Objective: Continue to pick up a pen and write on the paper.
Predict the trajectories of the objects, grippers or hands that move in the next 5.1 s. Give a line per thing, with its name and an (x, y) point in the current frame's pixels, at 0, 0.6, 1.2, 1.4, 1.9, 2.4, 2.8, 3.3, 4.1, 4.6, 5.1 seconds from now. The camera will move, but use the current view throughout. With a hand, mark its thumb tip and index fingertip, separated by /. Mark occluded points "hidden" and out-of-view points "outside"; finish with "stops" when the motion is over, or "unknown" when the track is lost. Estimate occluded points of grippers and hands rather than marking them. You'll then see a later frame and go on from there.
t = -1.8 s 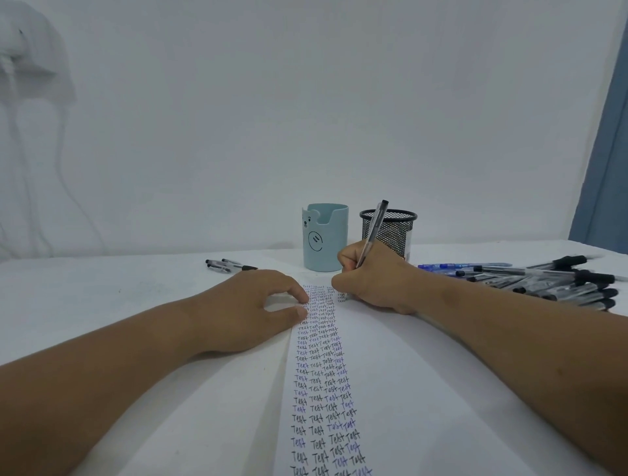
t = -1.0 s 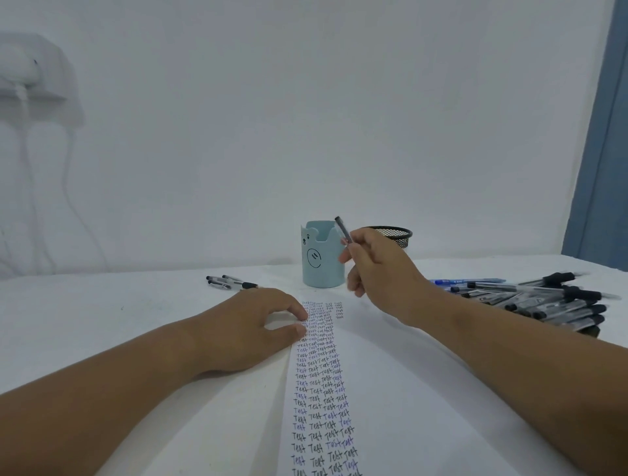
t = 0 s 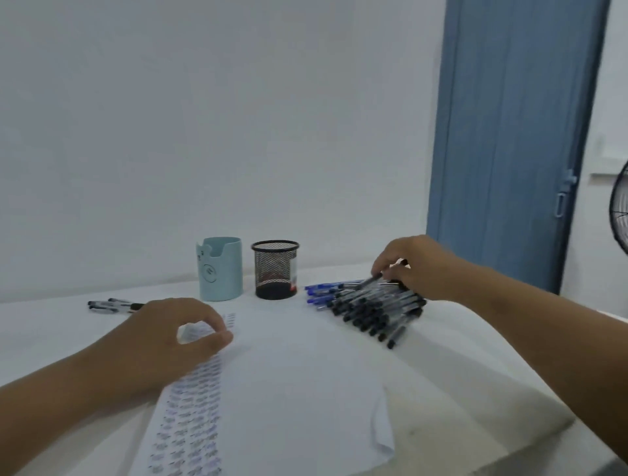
clear pen with black grip: (378, 278) (369, 287) hidden hidden hidden hidden hidden hidden hidden hidden hidden
clear pen with black grip: (114, 305) (114, 305) (114, 305) (114, 305) (116, 310) (156, 268) (188, 268) (194, 269) (235, 282) stops
left hand: (228, 332)/(232, 318) (220, 335)/(224, 315) (160, 311)/(164, 301) (123, 310)/(140, 290) (136, 310)/(150, 309) (147, 271)/(147, 264) (184, 297)/(184, 290) (186, 298)/(185, 292) (202, 339)/(204, 334) stops
right hand: (384, 273)/(373, 277) (376, 274)/(360, 272) (236, 293)/(227, 298) (208, 315)/(200, 321) (208, 323)/(200, 327) (231, 250)/(208, 274) (239, 231)/(189, 270) (203, 256)/(213, 272) (221, 313)/(237, 312) stops

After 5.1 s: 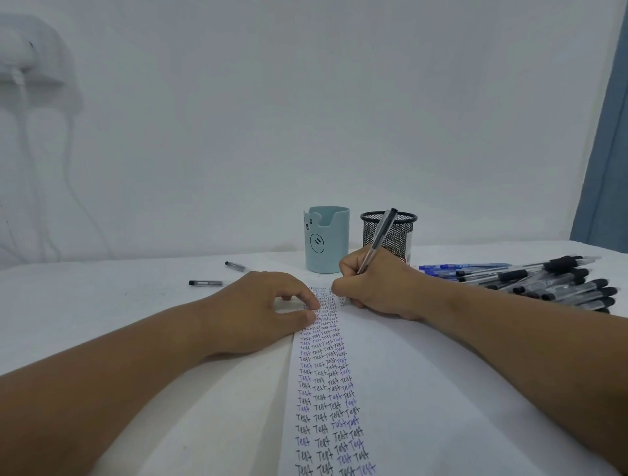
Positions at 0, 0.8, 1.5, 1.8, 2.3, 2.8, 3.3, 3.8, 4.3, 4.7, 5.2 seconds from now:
clear pen with black grip: (370, 254) (371, 253) (380, 220) (350, 243) (412, 235) (538, 268) hidden hidden hidden hidden hidden
clear pen with black grip: (213, 284) (213, 284) (213, 284) (213, 284) (213, 284) (213, 284) (213, 284) (242, 270) (213, 203) (225, 240) (275, 247)
left hand: (317, 313)/(321, 307) (317, 313)/(320, 308) (316, 314)/(320, 305) (316, 313)/(321, 306) (333, 319)/(323, 308) (339, 325)/(343, 303) (264, 273)/(277, 268) (224, 263)/(233, 274) (194, 173)/(198, 198) (175, 194)/(205, 223) (231, 217)/(248, 230)
right hand: (337, 285)/(359, 286) (338, 284)/(362, 284) (364, 223)/(366, 233) (350, 249)/(355, 270) (415, 234)/(408, 236) (544, 263)/(531, 263) (409, 254)/(401, 258) (319, 288)/(323, 293) (346, 266)/(334, 269) (338, 285)/(330, 286) (306, 278)/(309, 253)

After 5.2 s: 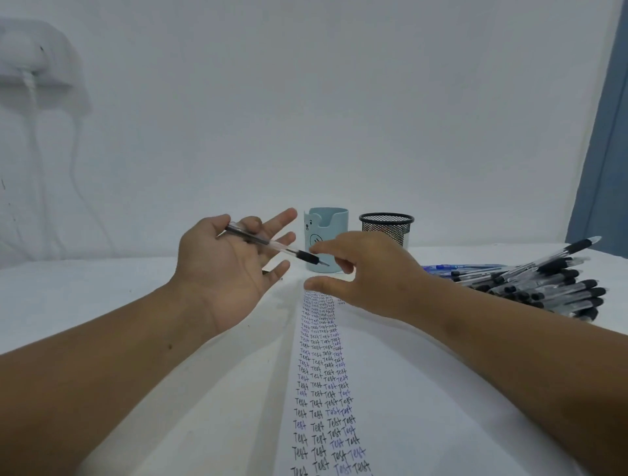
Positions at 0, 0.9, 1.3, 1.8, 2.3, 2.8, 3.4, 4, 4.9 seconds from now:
clear pen with black grip: (276, 245) (373, 255) (370, 256) (370, 256) (372, 254) (371, 252) (368, 226) (338, 254) (536, 269)
left hand: (234, 217)/(250, 229) (323, 321)/(323, 307) (321, 321)/(321, 308) (321, 320)/(322, 309) (320, 320)/(321, 308) (321, 320)/(322, 309) (320, 320)/(323, 308) (319, 315)/(322, 311) (344, 321)/(331, 307)
right hand: (305, 277)/(308, 252) (328, 287)/(358, 286) (337, 289)/(361, 287) (339, 287)/(359, 288) (339, 287)/(359, 288) (340, 285)/(362, 283) (344, 229)/(354, 223) (337, 256)/(349, 273) (532, 265)/(519, 261)

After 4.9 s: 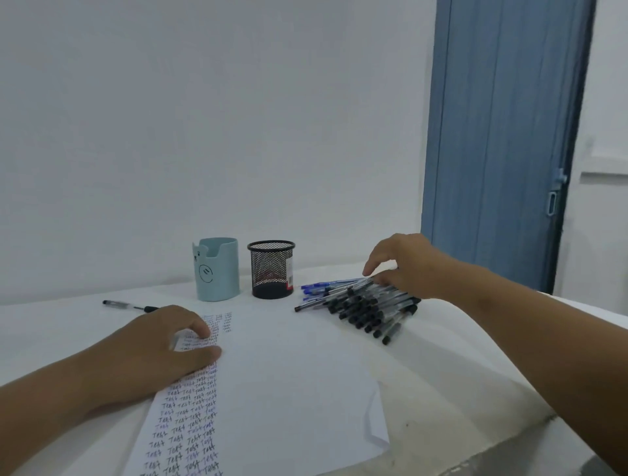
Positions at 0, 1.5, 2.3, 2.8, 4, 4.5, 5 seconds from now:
clear pen with black grip: (133, 307) (151, 311) (130, 279) (131, 258) (187, 274) (253, 281) (247, 286)
left hand: (221, 346)/(212, 334) (156, 288)/(158, 306) (122, 286)/(114, 282) (146, 270)/(154, 258) (152, 244)/(211, 272) (210, 336)/(210, 322) (208, 337)/(208, 322)
right hand: (372, 278)/(364, 276) (210, 320)/(210, 327) (211, 325)/(207, 327) (214, 327)/(208, 329) (212, 299)/(231, 308) (208, 301)/(228, 309) (220, 323)/(237, 315)

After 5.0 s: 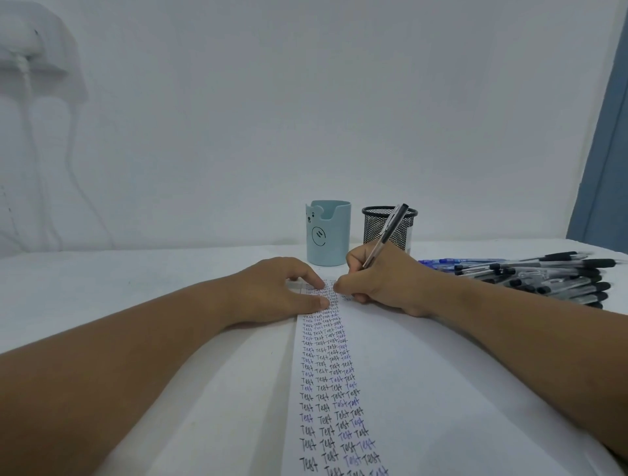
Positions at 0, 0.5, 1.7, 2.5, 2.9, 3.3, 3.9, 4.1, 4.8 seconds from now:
clear pen with black grip: (374, 252) (374, 252) (376, 250) (379, 249) (378, 249) (373, 248) (372, 217) (360, 229) (451, 209)
left hand: (328, 301)/(325, 286) (328, 302)/(324, 286) (329, 300)/(325, 286) (329, 301)/(325, 286) (329, 300)/(325, 285) (330, 301)/(324, 287) (329, 302)/(324, 289) (331, 303)/(325, 289) (343, 301)/(331, 283)
right hand: (339, 289)/(361, 283) (341, 293)/(362, 286) (341, 290)/(365, 285) (342, 286)/(366, 283) (345, 287)/(368, 283) (344, 288)/(367, 281) (370, 217)/(362, 230) (361, 231)/(360, 246) (452, 208)/(439, 212)

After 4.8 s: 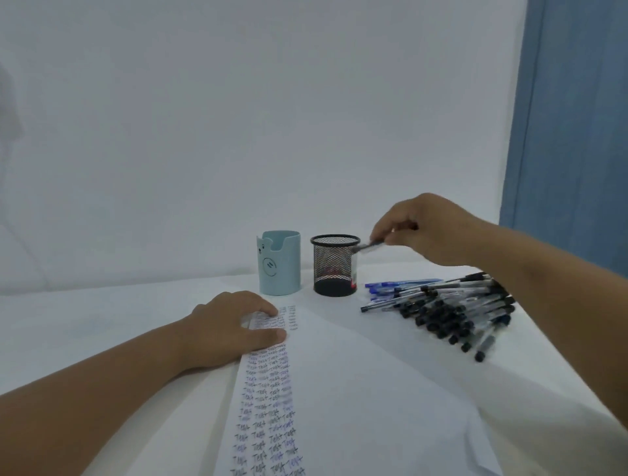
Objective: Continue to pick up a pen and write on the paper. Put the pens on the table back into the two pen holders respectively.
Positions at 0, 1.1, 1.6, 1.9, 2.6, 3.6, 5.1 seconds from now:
pile of black and blue pens: (451, 309) (462, 317) (460, 318) (458, 318) (460, 317) (467, 319) (449, 309)
light blue pen holder: (279, 263) (279, 263) (279, 263) (279, 263) (279, 263) (279, 263) (279, 243)
left hand: (287, 333)/(281, 314) (281, 328)/(281, 304) (281, 329)/(283, 303) (280, 328)/(282, 303) (281, 328)/(282, 303) (283, 325)/(286, 305) (300, 236)/(265, 223)
right hand: (385, 239)/(373, 243) (433, 286)/(418, 286) (429, 267)/(418, 269) (432, 273)/(432, 287) (427, 267)/(450, 276) (430, 289)/(437, 289) (395, 279)/(392, 282)

